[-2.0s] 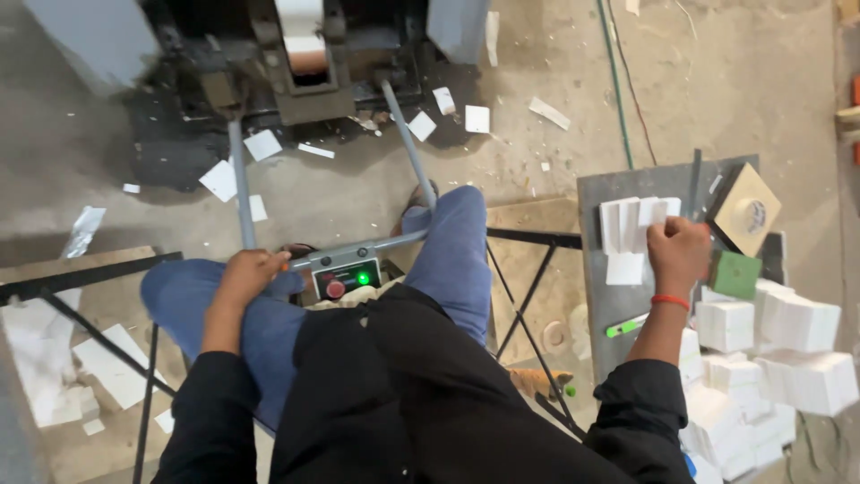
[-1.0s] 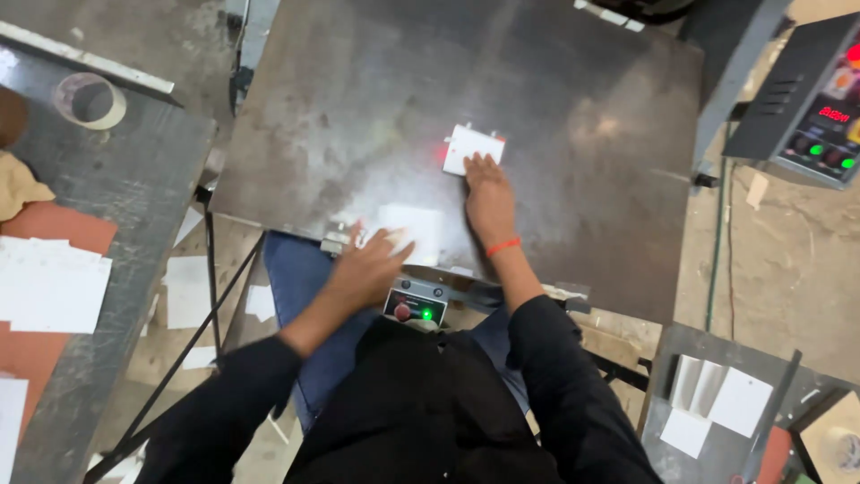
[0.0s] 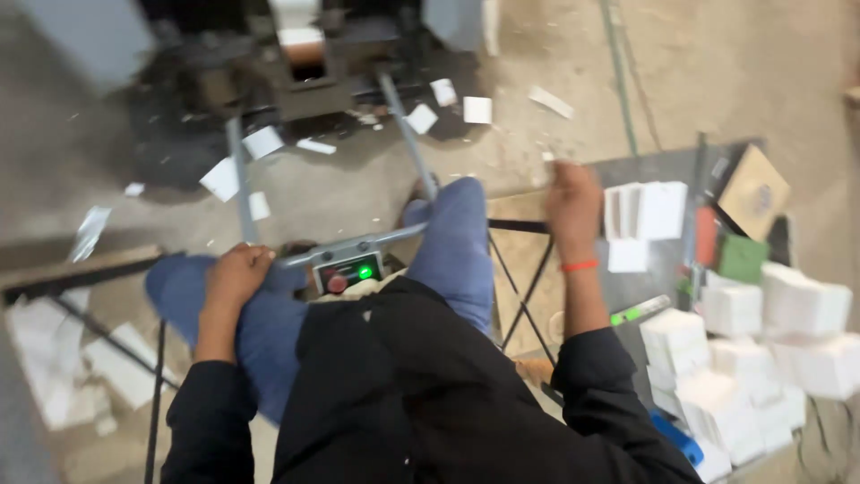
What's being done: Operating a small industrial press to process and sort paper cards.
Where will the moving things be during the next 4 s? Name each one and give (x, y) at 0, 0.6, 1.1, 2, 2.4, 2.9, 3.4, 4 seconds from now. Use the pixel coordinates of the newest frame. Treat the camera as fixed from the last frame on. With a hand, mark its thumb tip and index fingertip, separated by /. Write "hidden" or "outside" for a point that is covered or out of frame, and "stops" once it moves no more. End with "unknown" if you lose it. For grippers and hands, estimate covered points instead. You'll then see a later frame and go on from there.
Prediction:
white paper card: (662, 210) (668, 207) (584, 102) outside hidden hidden hidden (304, 174)
white paper card: hidden hidden hidden hidden (683, 238) (659, 219) (710, 215) (308, 110)
left hand: (269, 259)/(265, 257) (291, 252)/(290, 248) (346, 174)/(347, 161) outside (234, 263)/(226, 253) (299, 251)/(295, 251) (309, 253)/(311, 244) (340, 232)/(323, 178)
right hand: (549, 180)/(549, 174) (654, 219)/(664, 219) (600, 143)/(602, 123) outside (433, 211)/(426, 199) (635, 224)/(658, 230) (670, 216)/(671, 214) (346, 124)/(328, 103)

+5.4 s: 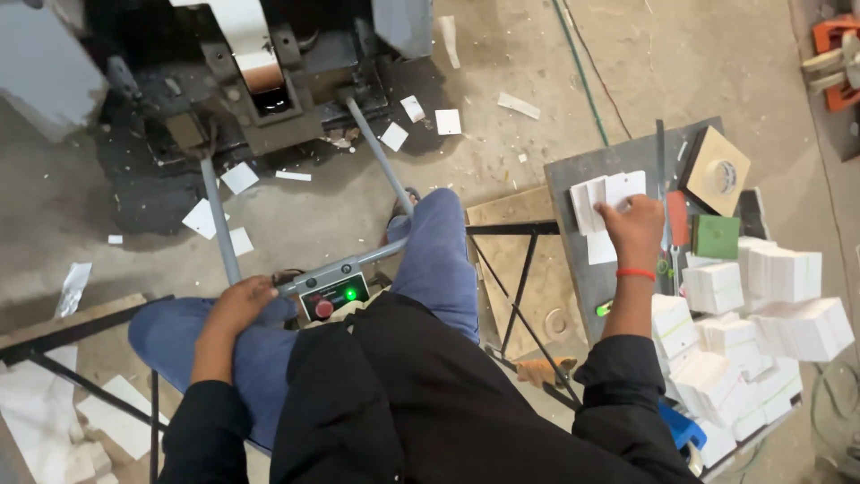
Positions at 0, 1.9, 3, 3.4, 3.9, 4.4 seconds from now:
white paper card: (626, 190) hidden hidden (176, 62) (133, 329) outside
white paper card: hidden (629, 200) (634, 184) (471, 94) (237, 104) hidden
left hand: (274, 291)/(267, 283) (25, 461)/(4, 459) (274, 284)/(274, 274) (336, 193)/(330, 194) (168, 352)/(155, 329) outside

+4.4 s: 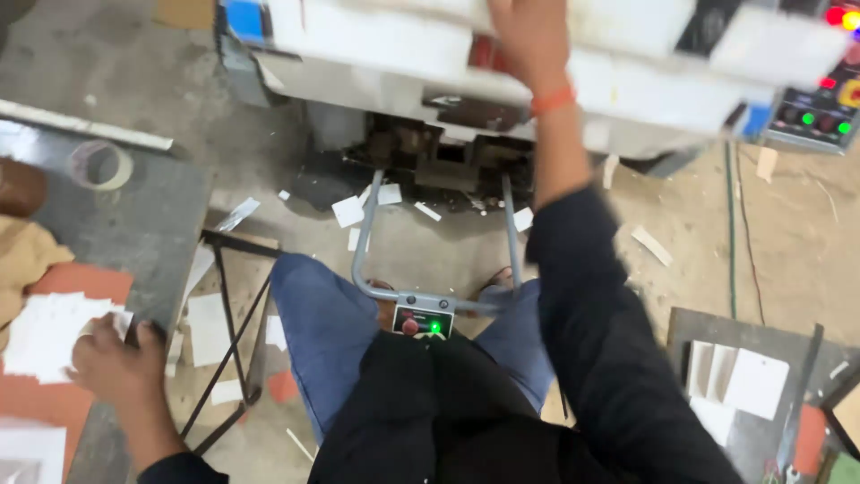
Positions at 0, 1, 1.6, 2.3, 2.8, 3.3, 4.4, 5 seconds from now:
white paper card: hidden hidden (476, 132) (90, 322) hidden hidden hidden hidden
white paper card: (757, 383) (803, 384) (610, 203) (483, 78) hidden hidden (462, 228) (109, 323)
white paper card: hidden hidden hidden hidden (794, 389) (824, 396) (479, 180) hidden
left hand: (152, 332)/(127, 323) (400, 281)/(402, 273) (495, 213)/(499, 196) (121, 354)/(115, 336) (299, 279)/(300, 257) (417, 292)/(416, 282) (458, 288)/(462, 238) (134, 348)/(108, 337)
right hand: (482, 7)/(494, 6) (780, 393)/(790, 401) (624, 241)/(628, 213) (484, 98)/(494, 88) (496, 238)/(487, 229) (766, 394)/(804, 419) (489, 202)/(478, 181) (510, 26)/(526, 12)

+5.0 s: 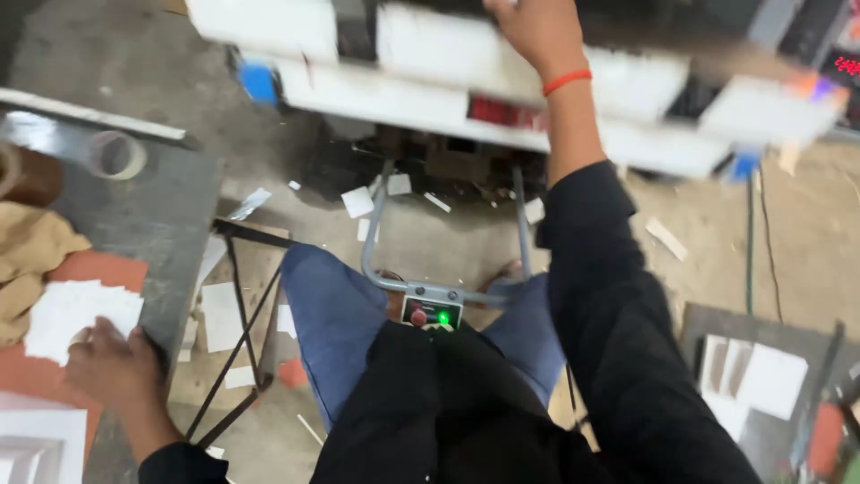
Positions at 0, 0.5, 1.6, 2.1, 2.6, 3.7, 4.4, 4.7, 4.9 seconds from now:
white paper card: hidden hidden (532, 72) (381, 254) (120, 313) hidden hidden hidden hidden
white paper card: hidden (804, 364) (778, 253) (483, 157) hidden hidden (492, 160) (336, 268) (115, 312)
white paper card: hidden hidden hidden hidden hidden (817, 378) (523, 167) (497, 155) (516, 108)
left hand: (131, 338)/(106, 326) (396, 271)/(396, 259) (513, 240)/(518, 232) (371, 290)/(388, 267) (162, 325)/(136, 319) (421, 272)/(420, 267) (506, 230)/(499, 181) (329, 295)/(336, 275) (150, 339)/(143, 322)
right hand: (492, 16)/(509, 2) (651, 293)/(646, 284) (773, 295)/(778, 272) (489, 184)/(481, 163) unknown

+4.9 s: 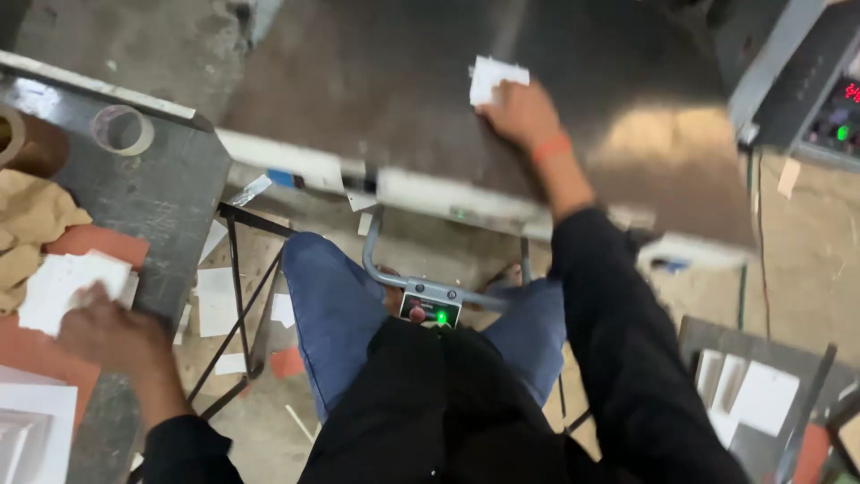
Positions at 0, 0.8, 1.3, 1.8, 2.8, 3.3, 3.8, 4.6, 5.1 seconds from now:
white paper card: (499, 82) hidden hidden (504, 54) (106, 301) hidden hidden hidden hidden
white paper card: hidden (772, 342) (796, 380) (724, 218) hidden hidden hidden (491, 138) (117, 270)
white paper card: hidden hidden hidden hidden hidden (814, 376) (822, 377) (560, 168) (505, 78)
left hand: (127, 309)/(119, 292) (403, 265)/(404, 256) (405, 250)/(406, 245) (519, 217)/(527, 212) (141, 320)/(104, 312) (411, 264)/(413, 252) (414, 255)/(413, 249) (507, 206)/(502, 165) (143, 302)/(135, 286)
right hand: (480, 106)/(497, 90) (749, 322)/(765, 328) (776, 389)/(783, 391) (728, 268)/(738, 247) outside (693, 309)/(686, 310) (792, 374)/(815, 388) (575, 211)/(573, 179) (498, 97)/(506, 83)

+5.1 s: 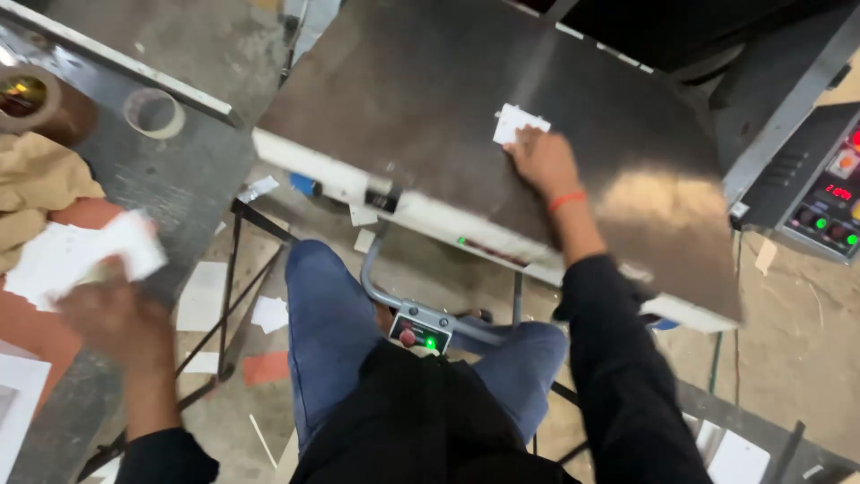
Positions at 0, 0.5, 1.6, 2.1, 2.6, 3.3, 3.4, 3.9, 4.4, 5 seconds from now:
white paper card: (124, 250) (113, 272) hidden hidden hidden hidden hidden hidden hidden hidden
white paper card: (520, 126) hidden hidden (493, 213) (96, 288) hidden hidden hidden hidden hidden
white paper card: hidden (782, 474) (824, 440) (509, 191) (524, 108) hidden hidden hidden (539, 133) (208, 237)
white paper card: hidden hidden hidden hidden hidden (787, 447) (788, 429) (781, 446) (714, 249) (517, 142)
left hand: (142, 286)/(138, 269) (161, 292)/(152, 277) (436, 292)/(433, 289) (494, 261)/(498, 209) (124, 325)/(123, 304) (386, 263)/(384, 253) (409, 277)/(409, 267) (415, 284)/(416, 279) (543, 250)/(543, 244) (222, 271)/(221, 253)
right hand: (511, 142)/(519, 131) (616, 229)/(622, 219) (797, 464)/(801, 449) (521, 215)/(516, 191) (508, 125)/(521, 117) (711, 373)/(713, 371) (749, 407)/(771, 416) (760, 450)/(763, 453) (706, 296)/(715, 271) (516, 164)/(512, 147)

